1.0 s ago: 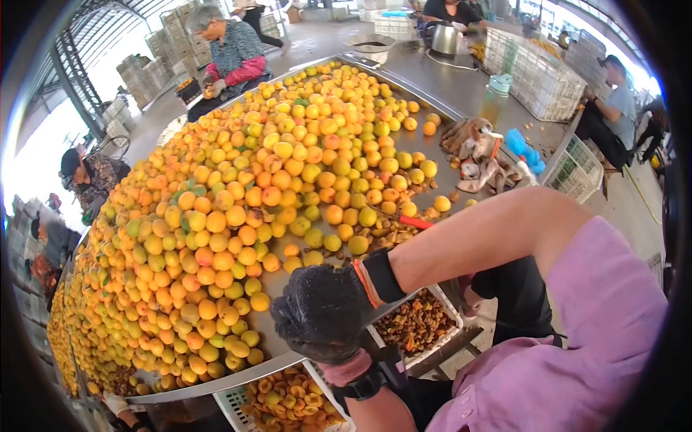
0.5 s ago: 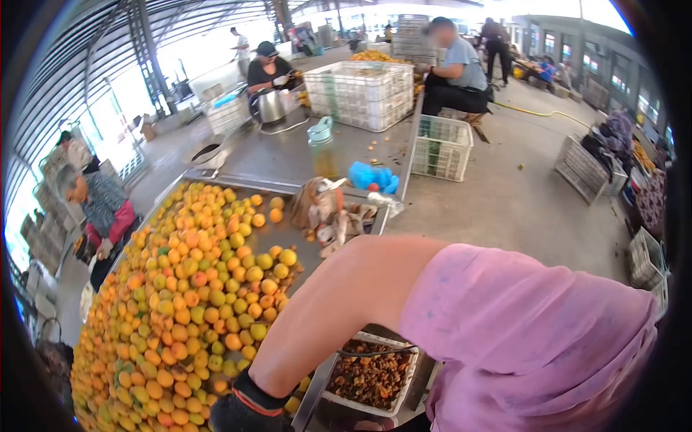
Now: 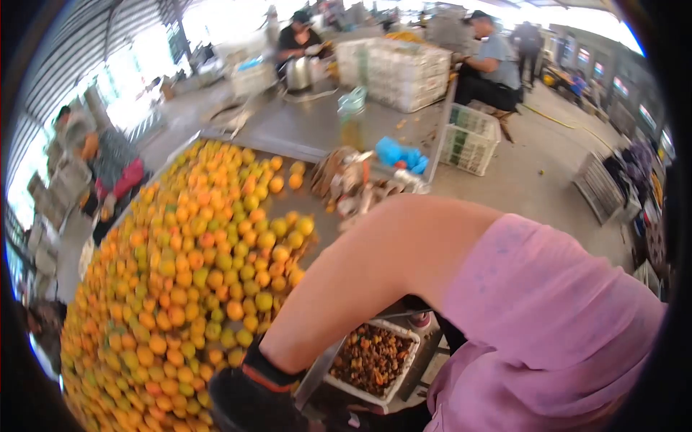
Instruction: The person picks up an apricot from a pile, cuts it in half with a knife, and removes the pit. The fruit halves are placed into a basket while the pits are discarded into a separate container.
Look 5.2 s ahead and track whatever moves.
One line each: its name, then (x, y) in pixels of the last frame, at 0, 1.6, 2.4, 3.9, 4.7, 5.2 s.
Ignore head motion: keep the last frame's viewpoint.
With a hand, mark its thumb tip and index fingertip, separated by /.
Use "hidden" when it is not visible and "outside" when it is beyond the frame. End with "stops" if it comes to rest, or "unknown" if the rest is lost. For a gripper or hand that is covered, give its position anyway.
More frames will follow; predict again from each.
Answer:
red-handled pitting knife: (303, 290) (303, 290) hidden (310, 286) (294, 266) (321, 282)
apricot half with pit: hidden (247, 392) (242, 405) (282, 328) (263, 350) (281, 333)
left hand: (246, 303)/(247, 274) (228, 395)/(226, 374) (220, 407)/(223, 389) (258, 323)/(260, 316) (234, 342)/(254, 320) (255, 328)/(264, 319)
right hand: (272, 423)/(258, 417) (249, 386)/(262, 377) (231, 392)/(209, 380) (297, 308)/(290, 296) (285, 290)/(271, 285) (302, 303)/(293, 295)

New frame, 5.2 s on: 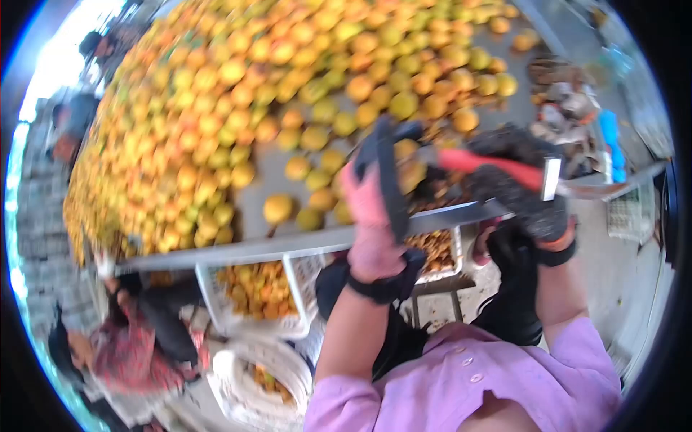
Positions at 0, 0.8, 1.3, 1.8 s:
red-handled pitting knife: (524, 174) (511, 183) (486, 148) (496, 139)
apricot half with pit: (408, 167) (414, 192) (409, 194) (404, 196)
left hand: (385, 134)/(401, 131) (438, 178)/(412, 135) (416, 148)/(419, 137) (405, 176)/(404, 150)
right hand: (482, 170)/(478, 148) (466, 188)/(457, 171) (480, 145)/(457, 144) (452, 156)/(445, 151)

